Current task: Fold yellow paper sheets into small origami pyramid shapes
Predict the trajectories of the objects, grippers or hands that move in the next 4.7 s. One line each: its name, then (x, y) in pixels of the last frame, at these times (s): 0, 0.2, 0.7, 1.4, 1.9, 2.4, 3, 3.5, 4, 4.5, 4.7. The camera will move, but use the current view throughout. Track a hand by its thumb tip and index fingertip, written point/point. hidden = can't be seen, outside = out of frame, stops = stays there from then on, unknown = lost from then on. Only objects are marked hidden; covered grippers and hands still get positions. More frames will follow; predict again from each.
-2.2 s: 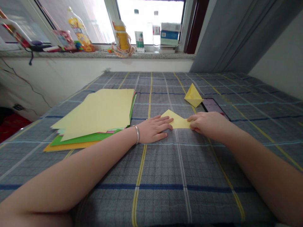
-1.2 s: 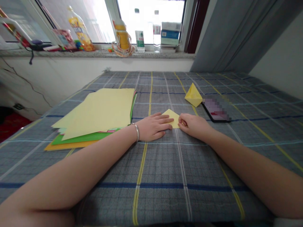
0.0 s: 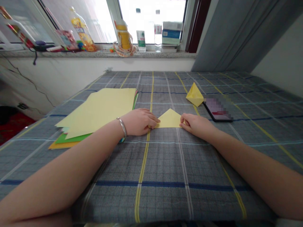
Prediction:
partly folded yellow paper sheet: (171, 120) (171, 120) (171, 120) (172, 120) (172, 120) (173, 117) (179, 122) (185, 122) (184, 123) (181, 122) (181, 122)
left hand: (149, 128)/(155, 131) (145, 125)/(147, 131) (145, 125)/(144, 130) (158, 126)/(157, 121) (158, 127)/(158, 119) (159, 127)/(156, 118) (158, 124)/(162, 125) (167, 129)/(171, 128) (170, 135)/(169, 126) (167, 128)/(168, 124) (164, 124)/(166, 122)
right hand: (182, 124)/(183, 123) (182, 124)/(183, 124) (182, 124)/(183, 124) (195, 126)/(195, 125) (200, 122)/(198, 123) (192, 126)/(195, 120) (195, 117)/(191, 111) (202, 110)/(199, 111) (199, 116)/(197, 114) (182, 129)/(185, 130) (181, 132)/(184, 131)

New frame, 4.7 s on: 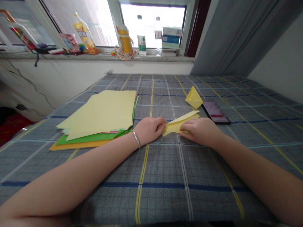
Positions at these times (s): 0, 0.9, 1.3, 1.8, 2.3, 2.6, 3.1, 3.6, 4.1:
partly folded yellow paper sheet: (180, 124) (180, 123) (181, 122) (183, 121) (184, 120) (184, 120) (184, 120) (183, 121) (182, 122)
left hand: (164, 126)/(166, 124) (165, 130)/(168, 125) (164, 131)/(168, 126) (164, 131)/(169, 127) (165, 138)/(174, 135) (165, 139)/(170, 135) (163, 138)/(167, 137) (162, 138)/(164, 137) (162, 137)/(164, 137)
right hand: (180, 134)/(183, 133) (180, 136)/(175, 133) (175, 137)/(175, 135) (173, 131)/(178, 134) (174, 132)/(178, 133) (174, 131)/(177, 132) (176, 134)/(172, 137) (180, 136)/(177, 138) (185, 136)/(182, 139)

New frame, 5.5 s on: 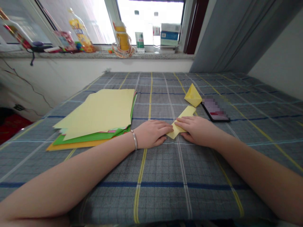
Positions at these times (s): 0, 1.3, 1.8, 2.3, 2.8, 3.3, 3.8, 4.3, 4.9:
partly folded yellow paper sheet: (182, 121) (183, 117) (173, 112) (170, 115) (163, 115) (162, 116) stops
left hand: (166, 138)/(173, 132) (170, 135)/(175, 130) (166, 128)/(169, 125) (161, 118)/(165, 122) (168, 132)/(174, 126) (170, 134)/(173, 128) (167, 136)/(171, 132) (167, 136)/(172, 130) (167, 138)/(176, 131)
right hand: (182, 133)/(176, 125) (186, 116)/(185, 102) (182, 118)/(184, 105) (179, 122)/(179, 114) (174, 137)/(169, 121) (176, 131)/(176, 132) (176, 131)/(179, 131) (176, 127)/(180, 129) (179, 125)/(179, 125)

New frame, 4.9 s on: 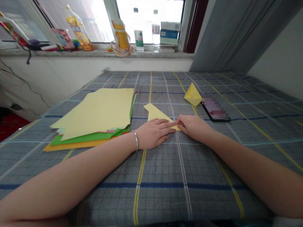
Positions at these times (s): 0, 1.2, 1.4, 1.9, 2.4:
left hand: (167, 137)/(176, 131) (171, 137)/(175, 132) (168, 136)/(174, 132) (163, 134)/(172, 131) (165, 128)/(167, 122)
right hand: (179, 125)/(179, 125) (185, 131)/(185, 134) (186, 131)/(186, 135) (189, 131)/(190, 134) (175, 128)/(182, 127)

